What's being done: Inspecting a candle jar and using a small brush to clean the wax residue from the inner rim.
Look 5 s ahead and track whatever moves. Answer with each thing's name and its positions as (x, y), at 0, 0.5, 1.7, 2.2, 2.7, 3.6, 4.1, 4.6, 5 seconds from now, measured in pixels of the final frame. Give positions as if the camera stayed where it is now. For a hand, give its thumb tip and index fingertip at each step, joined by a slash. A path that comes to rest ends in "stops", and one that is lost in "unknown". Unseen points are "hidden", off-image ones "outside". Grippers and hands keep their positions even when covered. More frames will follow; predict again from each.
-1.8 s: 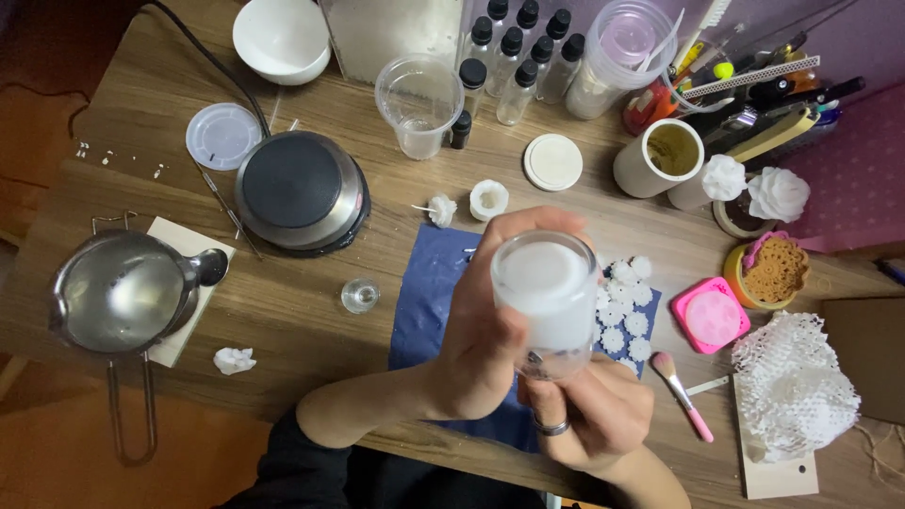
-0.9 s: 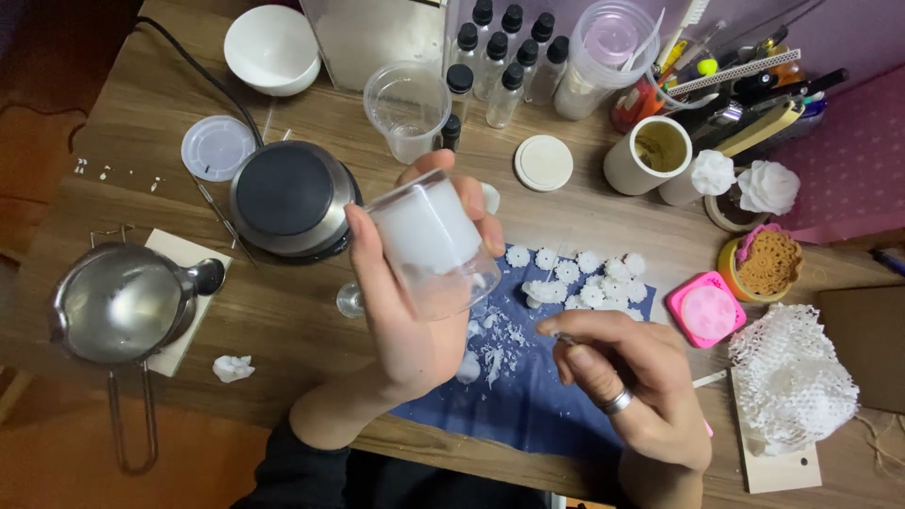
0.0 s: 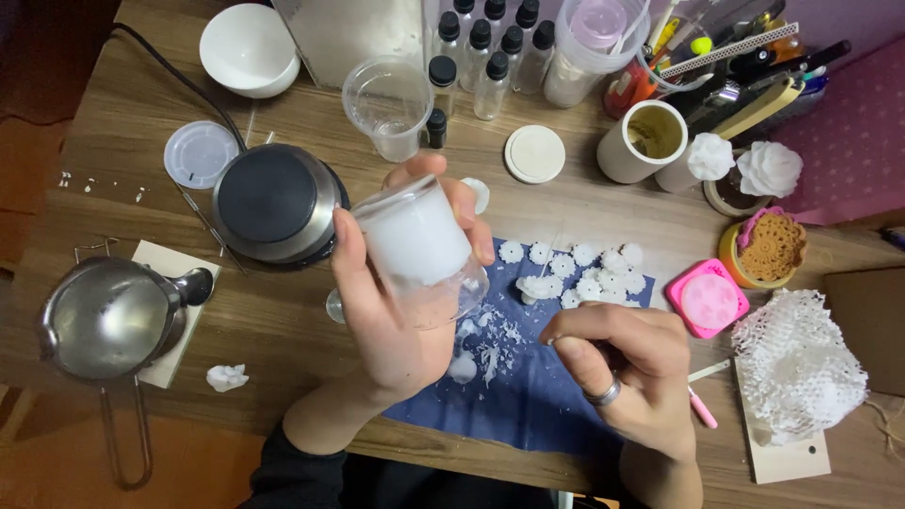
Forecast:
glass candle jar with white wax: (420, 252) (411, 249) (431, 221) (423, 220) (444, 231) (425, 256) (425, 278) (473, 298) (484, 316)
thin metal scraping tool: (557, 339) (572, 352) hidden (646, 360) (663, 321) (543, 377) (518, 348) (518, 371) (517, 382)
left hand: (338, 213)/(444, 172) (329, 213)/(437, 172) (367, 188)/(447, 169) (354, 183)/(459, 152) (373, 198)/(468, 182) (354, 236)/(448, 179) (366, 279)/(454, 200) (426, 317)/(507, 228) (435, 350)/(524, 244)
right hand: (561, 338)/(550, 343) (533, 362)/(547, 370) (834, 442)/(810, 429) (692, 361)/(608, 307) (673, 346)/(653, 284) (547, 362)/(522, 344) (515, 366)/(534, 338) (526, 383)/(505, 377) (526, 387)/(518, 390)

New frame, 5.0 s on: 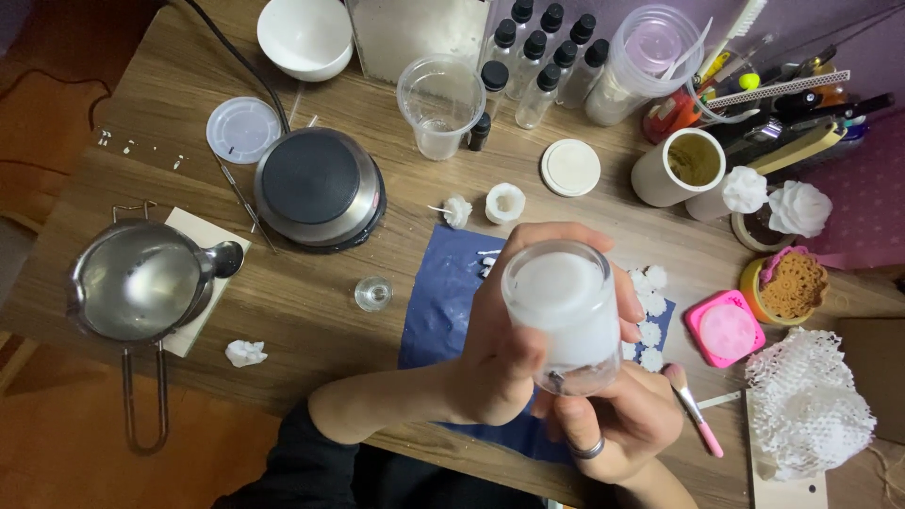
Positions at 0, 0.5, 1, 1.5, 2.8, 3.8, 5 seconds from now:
glass candle jar with white wax: (563, 317) (572, 322) (571, 312) (577, 316) (591, 311) (590, 311) (597, 310)
thin metal scraping tool: (559, 387) (560, 390) (558, 379) (561, 382) (582, 374) (578, 373) (575, 375)
left hand: (527, 343)/(597, 252) (532, 343)/(607, 258) (536, 322)/(601, 250) (547, 336)/(607, 254) (574, 329)/(605, 225) (575, 328)/(604, 222) (571, 335)/(606, 223)
right hand: (572, 393)/(556, 396) (569, 391)/(564, 402) (564, 384)/(561, 392) (565, 379)/(578, 398) stops

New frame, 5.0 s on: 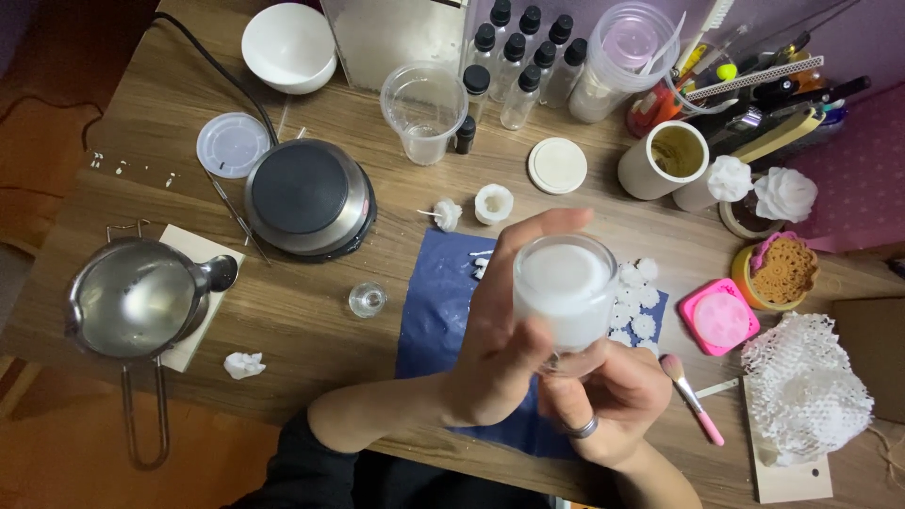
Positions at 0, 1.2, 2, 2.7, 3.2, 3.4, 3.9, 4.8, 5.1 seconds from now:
glass candle jar with white wax: (564, 301) (557, 305) (567, 310) (571, 313) (564, 316) (578, 323) (572, 309) (559, 314) (551, 299)
thin metal scraping tool: (556, 368) (558, 373) (562, 373) (560, 377) (560, 382) (561, 386) (560, 367) (551, 374) (552, 355)
left hand: (534, 326)/(574, 217) (522, 324)/(560, 198) (530, 344)/(573, 219) (540, 348)/(582, 224) (526, 337)/(577, 221) (542, 356)/(592, 233) (547, 349)/(579, 226) (528, 358)/(587, 237) (516, 340)/(566, 218)
right hand: (554, 372)/(563, 394) (557, 385)/(550, 384) (557, 387)/(552, 387) (551, 390)/(548, 390) (563, 394)/(559, 393) (561, 396)/(547, 405) (553, 374)/(552, 386) (548, 388)/(520, 390) (547, 367)/(528, 364)

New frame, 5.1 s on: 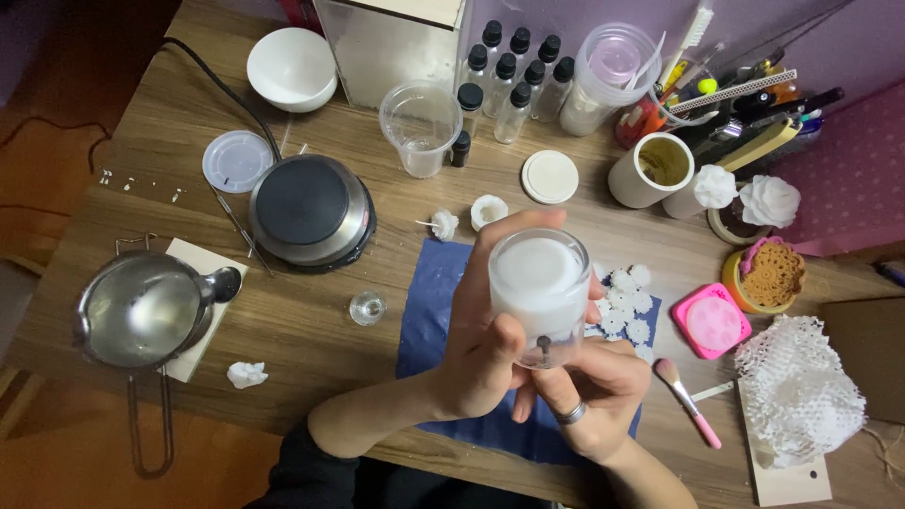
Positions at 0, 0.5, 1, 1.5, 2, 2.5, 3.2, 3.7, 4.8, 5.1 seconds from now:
glass candle jar with white wax: (539, 296) (552, 307) (549, 305) (555, 310) (549, 296) (548, 313) (546, 313) (535, 296) (472, 267) (477, 253)
thin metal scraping tool: (544, 353) (550, 368) (555, 373) (550, 369) (553, 352) (549, 373) (547, 375) (546, 354) (661, 406) (573, 346)
left hand: (504, 330)/(552, 222) (522, 344)/(567, 231) (537, 356)/(553, 230) (508, 326)/(577, 232) (524, 335)/(553, 224) (531, 351)/(583, 241) (524, 349)/(585, 269) (507, 336)/(558, 244) (402, 256)/(503, 207) (406, 230)/(505, 194)
right hand: (540, 364)/(522, 362) (546, 377)/(527, 383) (546, 377)/(526, 392) (547, 385)/(523, 392) (549, 365)/(528, 371) (545, 384)/(520, 399) (554, 387)/(526, 401) (547, 369)/(524, 369) (551, 429)/(576, 421) (542, 352)/(562, 362)

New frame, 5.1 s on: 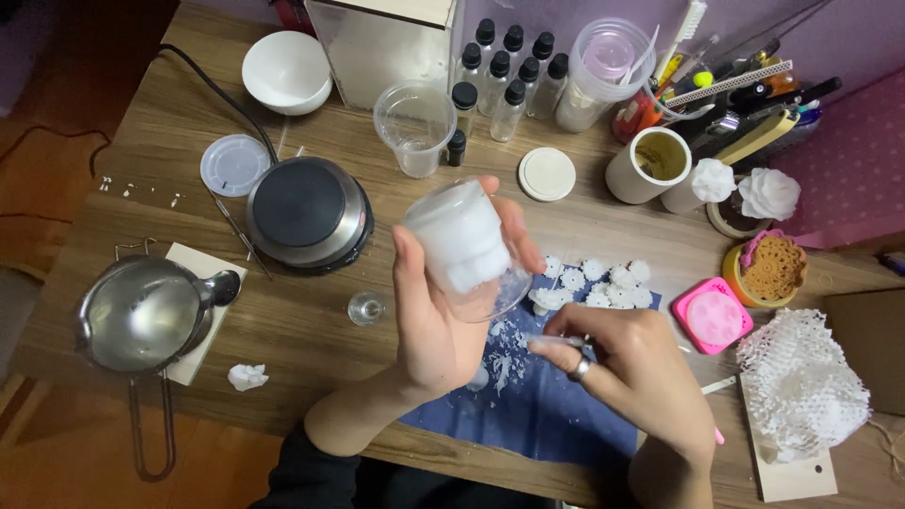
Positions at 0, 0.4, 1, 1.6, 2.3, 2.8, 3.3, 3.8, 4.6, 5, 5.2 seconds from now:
glass candle jar with white wax: (467, 250) (488, 257) (502, 274) (522, 300) (535, 316) (527, 301) (543, 309) (542, 303) (523, 301) (538, 317) (534, 307)
thin metal scraping tool: (568, 342) (561, 348) (551, 351) (542, 361) (545, 376) (543, 358) (544, 370) (553, 359) (544, 358) (540, 376) (539, 368)
left hand: (395, 229)/(493, 191) (424, 240)/(512, 198) (448, 276)/(526, 216) (474, 314)/(542, 245) (500, 342)/(561, 257) (493, 325)/(547, 244) (515, 342)/(561, 243) (528, 343)/(553, 236) (484, 330)/(568, 256) (507, 349)/(588, 275) (506, 340)/(575, 265)
right hand: (537, 349)/(558, 358) (542, 366)/(554, 358) (561, 356)/(532, 363) (552, 377)/(521, 390) (550, 389)/(530, 398) (547, 370)/(539, 402) (546, 377)/(534, 401) (559, 370)/(526, 383) (553, 372)/(520, 388) (544, 381)/(519, 394) (533, 370)/(540, 404)

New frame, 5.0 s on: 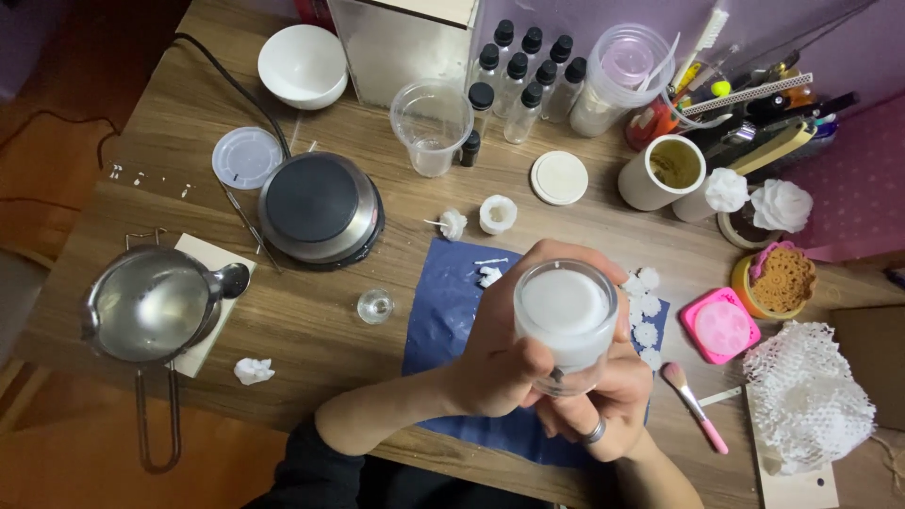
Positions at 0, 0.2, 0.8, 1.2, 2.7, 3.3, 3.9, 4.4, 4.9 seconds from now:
glass candle jar with white wax: (564, 324) (561, 314) (573, 323) (558, 305) (572, 323) (568, 316) (568, 316) (563, 309) (561, 312)
thin metal scraping tool: (557, 382) (556, 374) (560, 383) (556, 359) (556, 380) (559, 375) (546, 375) (553, 358) (540, 365)
left hand: (538, 357)/(613, 283) (537, 347)/(599, 272) (540, 349)/(603, 271) (533, 329)/(583, 254) (546, 343)/(613, 272) (546, 349)/(597, 265) (566, 348)/(608, 279) (515, 291)/(608, 259) (518, 309)/(603, 276)
right hand: (562, 388)/(533, 399) (552, 376)/(554, 410) (566, 385)/(532, 397) (553, 370)/(539, 387) (558, 391)/(526, 396) (564, 388)/(524, 395) (551, 380)/(520, 387) (561, 374)/(516, 375) (548, 379)/(529, 403)

